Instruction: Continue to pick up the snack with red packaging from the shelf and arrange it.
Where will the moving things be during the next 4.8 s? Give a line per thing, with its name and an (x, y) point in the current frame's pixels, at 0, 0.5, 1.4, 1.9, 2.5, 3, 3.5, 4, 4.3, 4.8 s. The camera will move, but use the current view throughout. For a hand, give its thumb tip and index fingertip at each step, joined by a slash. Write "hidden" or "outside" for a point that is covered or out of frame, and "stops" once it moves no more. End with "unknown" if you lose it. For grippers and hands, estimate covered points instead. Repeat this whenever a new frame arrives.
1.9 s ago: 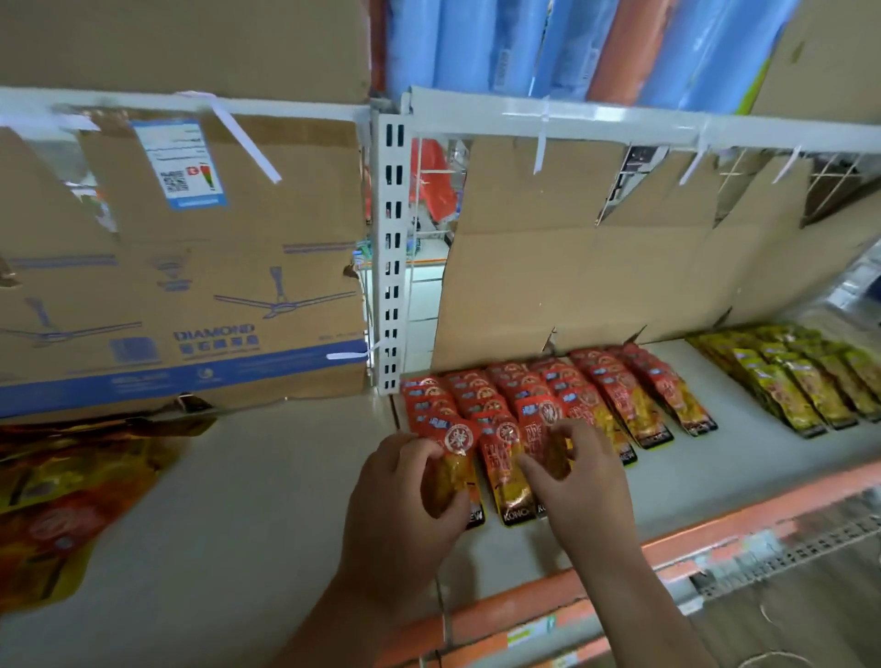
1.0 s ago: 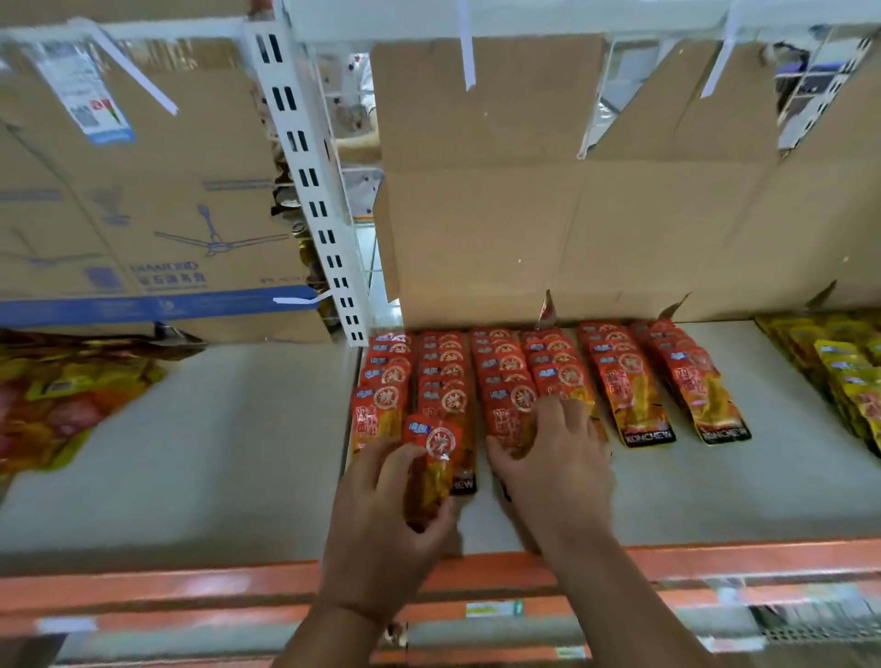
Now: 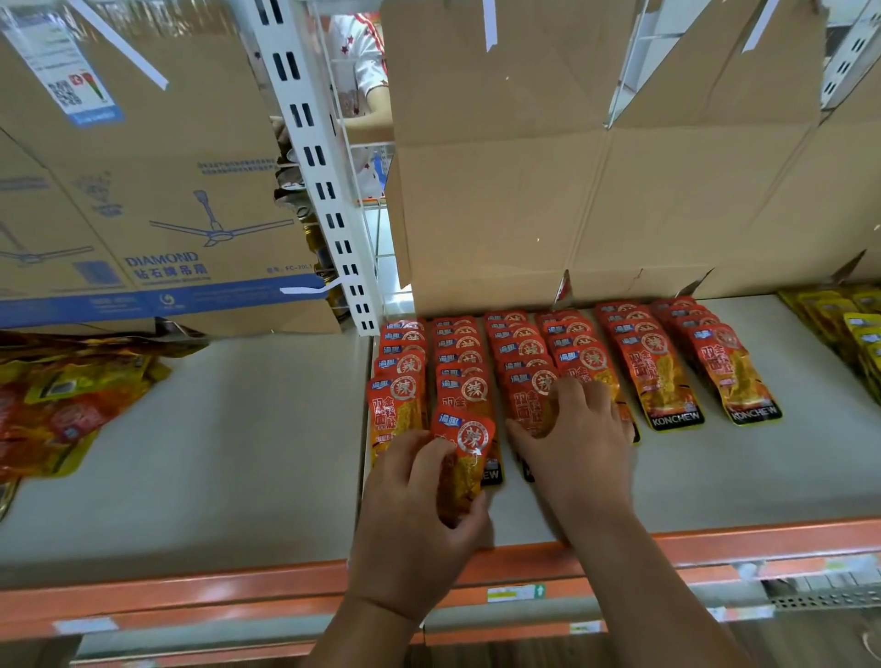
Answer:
red snack packet: (464, 461) (465, 462) (615, 472) (621, 453) (641, 457) (616, 409) (606, 399) stops
left hand: (490, 499)/(452, 447) (491, 498)/(450, 446) (600, 507)/(588, 467) (615, 510)/(608, 472) (576, 496)/(565, 465) (581, 496)/(561, 450) (584, 494)/(573, 459) (580, 498)/(570, 463) (578, 497)/(564, 457) (577, 495)/(560, 448)
right hand: (505, 418)/(554, 389) (517, 418)/(556, 392) (649, 474)/(656, 475) (608, 462)/(629, 467) (606, 466)/(647, 435) (585, 423)/(626, 389) (578, 416)/(616, 379) stops

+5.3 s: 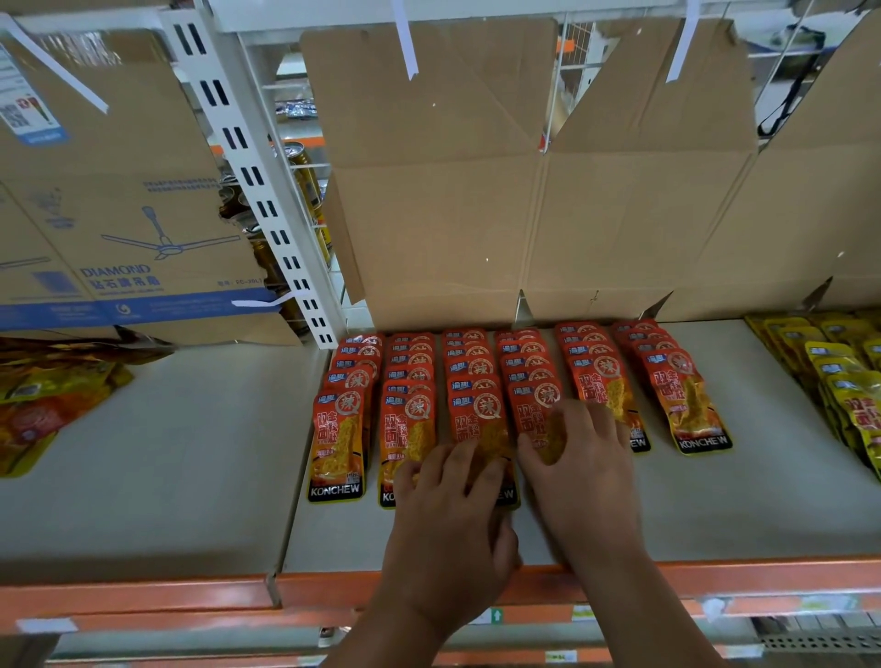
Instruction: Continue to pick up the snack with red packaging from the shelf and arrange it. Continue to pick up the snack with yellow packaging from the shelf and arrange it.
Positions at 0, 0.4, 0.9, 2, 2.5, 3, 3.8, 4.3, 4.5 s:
left hand: (510, 522)/(501, 469) (515, 516)/(504, 477) (357, 504)/(345, 452) outside outside outside outside outside outside
right hand: (522, 433)/(556, 404) (526, 437)/(556, 410) (419, 471)/(439, 437) outside outside outside outside outside outside

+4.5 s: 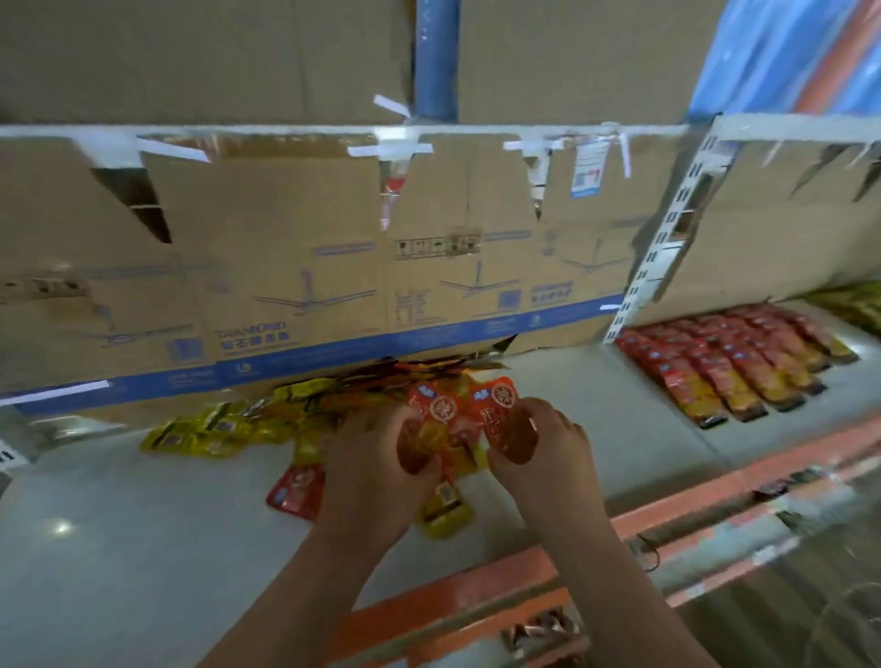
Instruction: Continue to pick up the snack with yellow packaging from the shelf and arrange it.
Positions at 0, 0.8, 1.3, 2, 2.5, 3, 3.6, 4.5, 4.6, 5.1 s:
red snack packet: (505, 420) outside outside (812, 345) (809, 347) (793, 350) (809, 349) stops
red snack packet: (427, 427) (855, 415) (837, 351) (818, 375) (799, 382) (804, 380) (816, 379) (872, 362) (866, 362) (839, 339)
left hand: (440, 458)/(424, 421) outside/(857, 416) (854, 372)/(834, 348) (850, 399)/(824, 372) (826, 404)/(806, 380) (831, 402)/(812, 377) (848, 397)/(813, 378) outside/(873, 373) outside/(871, 376) outside/(861, 384)
right hand: (487, 449)/(514, 408) outside outside (824, 355)/(822, 333) (821, 349)/(812, 330) (807, 357)/(803, 340) (846, 367)/(839, 368) outside/(865, 350) (879, 372)/(864, 349) (847, 346)/(847, 331)

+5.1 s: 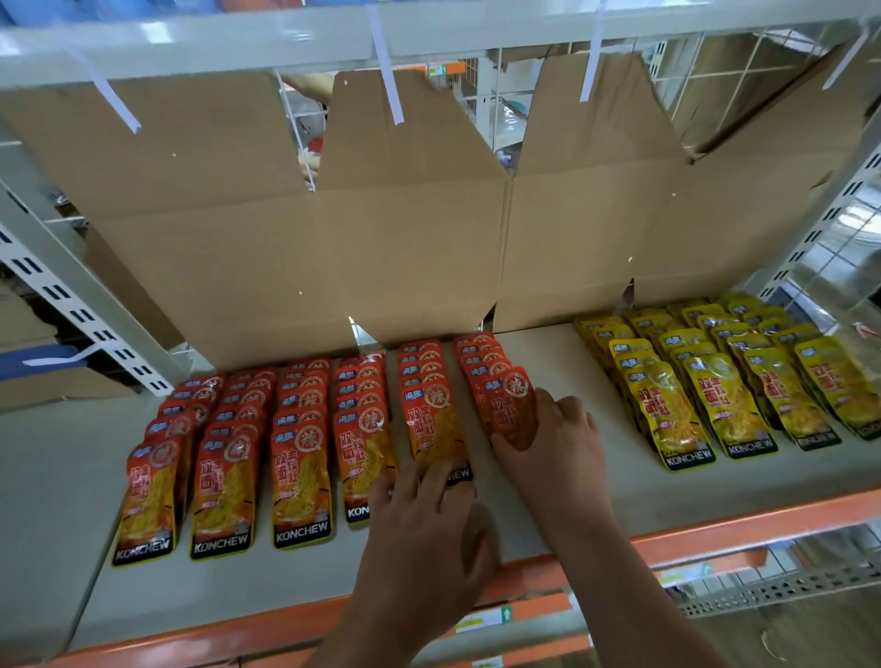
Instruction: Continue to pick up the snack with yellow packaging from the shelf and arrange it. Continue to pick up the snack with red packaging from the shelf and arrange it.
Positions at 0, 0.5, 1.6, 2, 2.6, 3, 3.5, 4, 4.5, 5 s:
left hand: (483, 537)/(469, 502) (487, 539)/(470, 504) (483, 530)/(470, 499) (461, 521)/(442, 481) outside outside outside outside outside outside
right hand: (495, 429)/(533, 398) (482, 421)/(520, 396) (491, 441)/(522, 411) (474, 481)/(492, 432) (81, 656)/(115, 574) outside outside outside outside outside

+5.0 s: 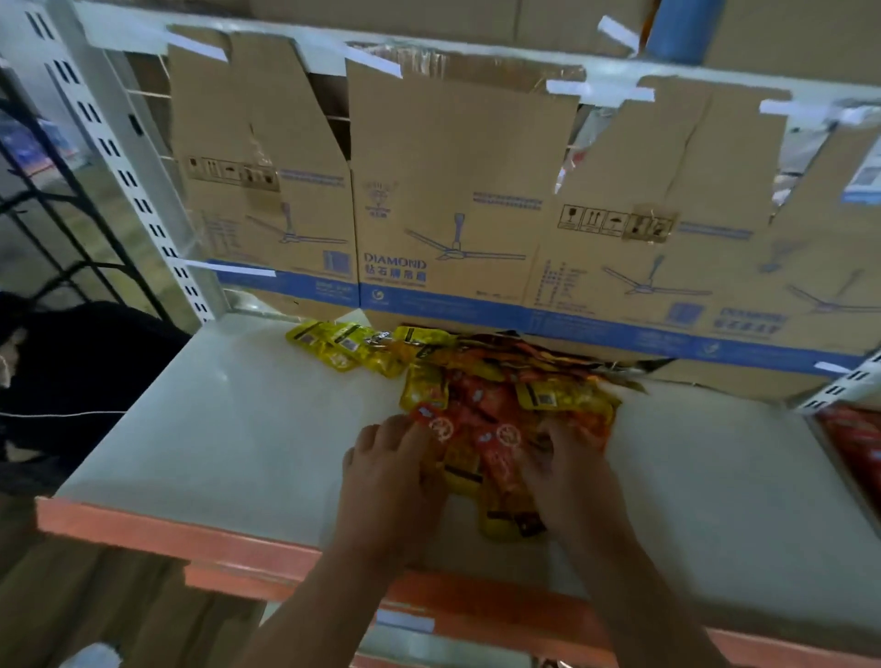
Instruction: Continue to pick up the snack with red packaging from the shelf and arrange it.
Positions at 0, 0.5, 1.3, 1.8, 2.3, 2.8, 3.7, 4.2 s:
red snack packet: (505, 457) (525, 455) outside outside outside outside outside outside
red snack packet: (432, 441) (454, 451) outside outside outside outside outside outside
left hand: (431, 479)/(428, 446) (455, 486)/(436, 442) outside outside outside outside outside outside
right hand: (511, 449)/(533, 431) (508, 482)/(538, 444) outside outside outside outside outside outside

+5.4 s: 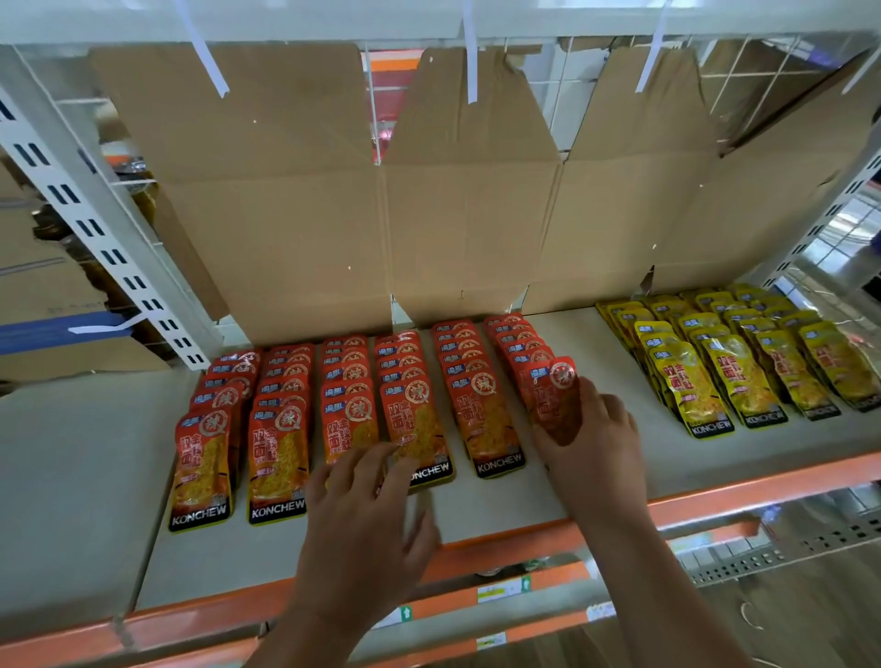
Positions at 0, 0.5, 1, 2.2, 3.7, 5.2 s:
red snack packet: (553, 399) (548, 392) (547, 394) (547, 402) (543, 369) (543, 369)
left hand: (426, 511)/(410, 472) (422, 514)/(407, 477) (423, 515)/(408, 479) (421, 505)/(405, 474) (451, 490)/(434, 451) (450, 491)/(433, 453)
right hand: (533, 419)/(579, 382) (534, 415)/(566, 382) (531, 409)/(562, 385) (529, 423)/(546, 405) (393, 338)/(391, 347) (404, 351)/(407, 355)

